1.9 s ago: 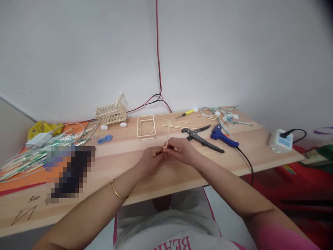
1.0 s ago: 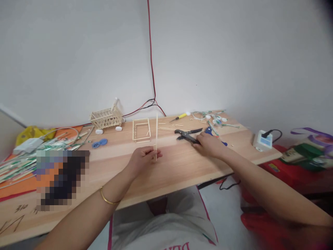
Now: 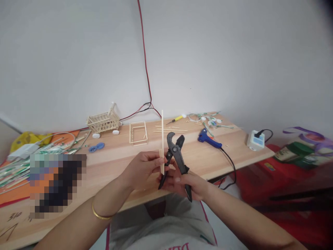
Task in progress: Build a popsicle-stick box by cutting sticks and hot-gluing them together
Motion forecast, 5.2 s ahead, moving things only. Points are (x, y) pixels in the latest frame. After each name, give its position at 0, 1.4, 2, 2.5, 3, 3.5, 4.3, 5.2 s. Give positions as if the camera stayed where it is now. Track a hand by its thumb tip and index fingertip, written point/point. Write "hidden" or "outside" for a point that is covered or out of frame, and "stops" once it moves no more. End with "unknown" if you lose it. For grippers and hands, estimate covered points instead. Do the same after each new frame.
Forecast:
black cutting pliers: (176, 157) (166, 158) (167, 160) (171, 164) (173, 167) (171, 165) (168, 159) (183, 144)
small bunch of wooden sticks: (162, 149) (153, 151) (160, 149) (161, 156) (160, 158) (159, 157) (153, 153) (154, 145)
short wooden stick: hidden hidden hidden hidden hidden hidden (161, 129) (160, 121)
left hand: (166, 161)/(169, 163) (149, 155)/(155, 147) (152, 157)/(157, 154) (158, 161)/(158, 171) (159, 160)/(158, 168) (155, 161)/(155, 167) (150, 155)/(151, 158) (156, 146)/(158, 151)
right hand: (176, 181)/(162, 170) (172, 172)/(166, 155) (172, 174)/(178, 170) (172, 172)/(183, 181) (168, 170)/(180, 183) (170, 166)/(183, 181) (165, 159)/(179, 169) (165, 123)/(166, 124)

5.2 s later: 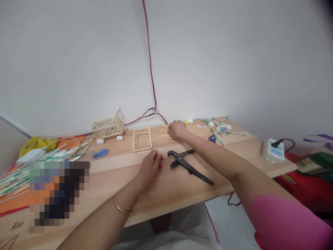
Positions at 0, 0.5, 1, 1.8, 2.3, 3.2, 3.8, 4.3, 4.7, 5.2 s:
small bunch of wooden sticks: (159, 153) (157, 154) (156, 157) (162, 163) (163, 164) (162, 164) (163, 163) (165, 163) (165, 165) (160, 163)
short wooden stick: (166, 127) (166, 129) (156, 150) (164, 162) (165, 163) (164, 164) (165, 164) (168, 164) (167, 165) (162, 158)
left hand: (161, 155)/(163, 160) (160, 152)/(161, 155) (160, 154)/(161, 153) (166, 163)/(167, 166) (165, 168)/(164, 173) (164, 172)/(165, 176) (165, 171)/(167, 175) (168, 171)/(170, 173) (169, 169)/(171, 172) (165, 164)/(166, 169)
right hand: (170, 129)/(171, 130) (172, 132)/(172, 135) (157, 157)/(161, 157) (160, 159)/(161, 162) (163, 165)/(162, 166) (162, 168)/(162, 171) (161, 168)/(162, 171) (163, 165)/(164, 167) (163, 165)/(165, 166) (173, 168)/(171, 151)

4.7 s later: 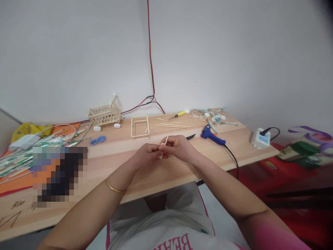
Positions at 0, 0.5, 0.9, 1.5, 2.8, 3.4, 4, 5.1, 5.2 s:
black cutting pliers: (188, 138) (188, 138) (181, 149) (184, 140) (173, 146) (177, 152) (176, 156) (178, 140) (178, 140)
small bunch of wooden sticks: (162, 149) (157, 147) (154, 143) (152, 138) (156, 140) (163, 146) (164, 148) (157, 142) (157, 143)
short wooden stick: (164, 145) (160, 139) (156, 136) (155, 133) (162, 136) (165, 143) hidden hidden hidden
left hand: (166, 152)/(167, 156) (161, 147)/(163, 152) (158, 144)/(159, 148) (154, 140)/(157, 142) (154, 143)/(158, 143) (156, 152)/(159, 153) (158, 152)/(160, 152) (162, 142)/(162, 144) (162, 143)/(163, 144)
right hand: (160, 148)/(161, 150) (169, 151)/(168, 137) (193, 164)/(182, 139) (188, 157)/(186, 141) (176, 159)/(180, 153) (177, 160)/(186, 168) (174, 158)/(186, 169) (174, 136)/(171, 131) (166, 137)/(163, 137)

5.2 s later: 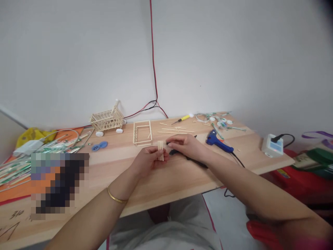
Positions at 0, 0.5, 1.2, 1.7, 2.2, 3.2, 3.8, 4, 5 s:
small bunch of wooden sticks: (160, 151) (162, 151) (156, 148) (165, 156) (164, 153) (164, 157) (164, 160) stops
long wooden stick: hidden (177, 132) (175, 138) (168, 145) (169, 137) (169, 147) (169, 148) (170, 149) (171, 147)
left hand: (166, 151)/(166, 152) (167, 152)/(167, 157) (161, 147)/(162, 150) (170, 157)/(170, 159) (168, 155)/(171, 157) (165, 163)/(166, 167) (163, 164)/(170, 167) stops
right hand: (169, 145)/(166, 144) (165, 147)/(162, 146) (182, 127)/(182, 134) (173, 133)/(174, 142) (166, 151)/(165, 148) (164, 162)/(165, 161) (163, 163)/(162, 163) stops

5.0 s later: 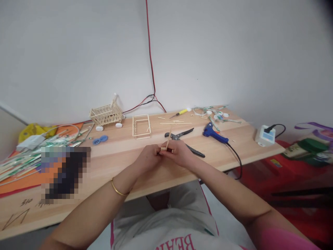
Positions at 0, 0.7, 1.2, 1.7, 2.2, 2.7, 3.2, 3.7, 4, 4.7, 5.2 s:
small bunch of wooden sticks: (163, 149) (162, 149) (161, 145) (162, 146) (161, 144) (163, 140) (165, 152) stops
long wooden stick: (169, 139) (170, 132) (170, 137) (167, 143) (165, 142) (180, 132) (182, 132) (171, 144) (176, 140) (169, 123) (171, 124)
left hand: (162, 157)/(166, 159) (169, 153)/(167, 156) (165, 151)/(163, 157) (162, 152)/(157, 158) (159, 149)/(154, 156) (156, 144)/(156, 147) (158, 143)/(154, 140) (171, 146)/(173, 149) (170, 145)/(171, 148) (160, 136)/(161, 138) (163, 137)/(163, 140)
right hand: (161, 153)/(158, 153) (161, 148)/(163, 149) (178, 139)/(173, 140) (170, 140)/(171, 144) (169, 138)/(171, 141) (188, 124)/(188, 129) (189, 126)/(188, 130) (174, 142)/(174, 144) (183, 142)/(179, 136) (186, 156)/(185, 129) (188, 152)/(189, 131)

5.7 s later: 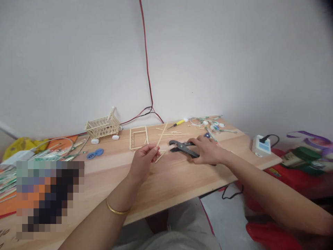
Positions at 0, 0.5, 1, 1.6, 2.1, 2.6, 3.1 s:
black cutting pliers: (184, 148) (179, 159) (174, 159) (174, 157) (174, 158) (175, 158) (178, 161)
long wooden stick: (162, 135) (174, 137) (175, 138) (178, 139) (178, 139) (178, 140) (176, 145)
left hand: (159, 148)/(159, 150) (165, 153)/(161, 151) (166, 154)/(163, 151) (165, 154)/(157, 150) (165, 153)/(159, 151) (167, 154)/(160, 151) (171, 155)/(166, 156)
right hand: (192, 160)/(189, 143) (187, 176)/(179, 154) (186, 175)/(177, 163) (183, 169)/(178, 164) (179, 170)/(177, 164) (179, 170)/(180, 166) (178, 171)/(184, 178)

